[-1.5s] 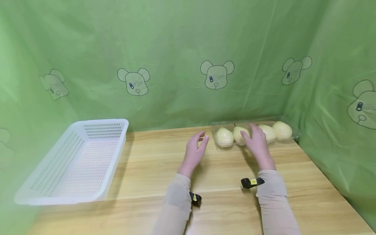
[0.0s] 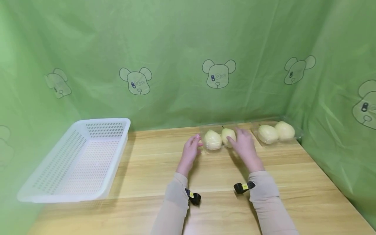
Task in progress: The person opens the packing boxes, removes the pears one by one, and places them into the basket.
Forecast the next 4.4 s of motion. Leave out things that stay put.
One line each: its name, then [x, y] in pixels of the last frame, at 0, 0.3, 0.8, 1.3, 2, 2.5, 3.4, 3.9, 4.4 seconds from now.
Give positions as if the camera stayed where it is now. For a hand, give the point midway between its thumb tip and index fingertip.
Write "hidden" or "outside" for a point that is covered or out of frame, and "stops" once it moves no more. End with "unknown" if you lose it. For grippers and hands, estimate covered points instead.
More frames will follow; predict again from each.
clear plastic clamshell box: [221, 138] [216, 139] [205, 141] [194, 142] [184, 145] stops
pale yellow pear: [213, 140] [208, 141] [198, 143] [186, 145] [175, 148] [173, 149] stops
left hand: [208, 135] [203, 134] [193, 135] [182, 136] [171, 138] [169, 139] [172, 138] [170, 138] [169, 139]
right hand: [240, 131] [235, 132] [225, 136] [215, 140] [205, 146] [204, 147] [193, 150] [184, 165] [184, 162]

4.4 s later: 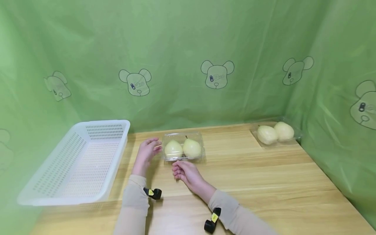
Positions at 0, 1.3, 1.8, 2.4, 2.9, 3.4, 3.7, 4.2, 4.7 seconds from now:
left hand: [169, 140] [170, 141] [174, 144] [175, 144] [175, 143] [174, 141] [175, 140] [175, 142] [177, 148]

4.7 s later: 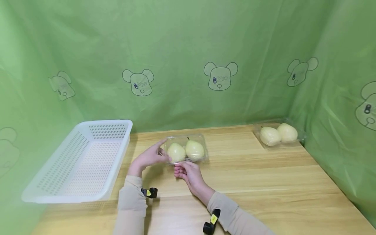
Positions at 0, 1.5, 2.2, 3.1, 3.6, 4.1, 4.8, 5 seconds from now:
left hand: [179, 148] [185, 152] [184, 149] [182, 141] [182, 140] [180, 137] [178, 133] [177, 133]

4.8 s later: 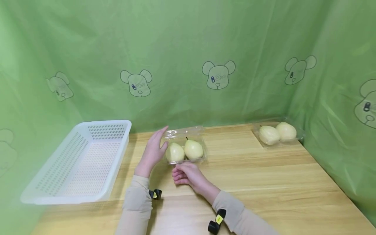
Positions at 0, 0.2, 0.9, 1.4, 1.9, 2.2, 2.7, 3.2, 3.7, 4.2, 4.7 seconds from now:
left hand: [177, 133] [177, 133] [175, 131] [174, 132] [174, 133] [174, 134] [175, 137] [174, 139] stops
right hand: [184, 168] [185, 163] [203, 142] [212, 138] [213, 142] stops

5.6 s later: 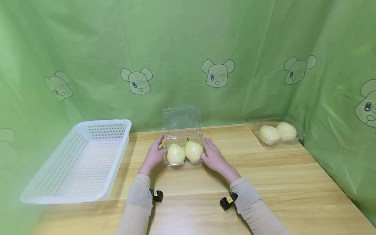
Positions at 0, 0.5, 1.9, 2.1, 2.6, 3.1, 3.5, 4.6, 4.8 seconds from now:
clear plastic clamshell box: [183, 144] [183, 144] [182, 146] [182, 148] [182, 149] stops

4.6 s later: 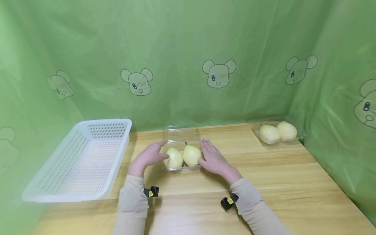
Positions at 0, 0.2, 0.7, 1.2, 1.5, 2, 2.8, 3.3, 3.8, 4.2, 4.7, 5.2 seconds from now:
pale yellow pear: [173, 159] [173, 159] [173, 159] [177, 158] [177, 157] [177, 157] [177, 157] [176, 156] [175, 155] [174, 154] [173, 152] [170, 150]
left hand: [177, 147] [180, 149] [186, 152] [190, 154] [192, 155] [193, 156] [193, 156] [192, 153] [191, 150] [191, 149] [189, 147] [186, 144]

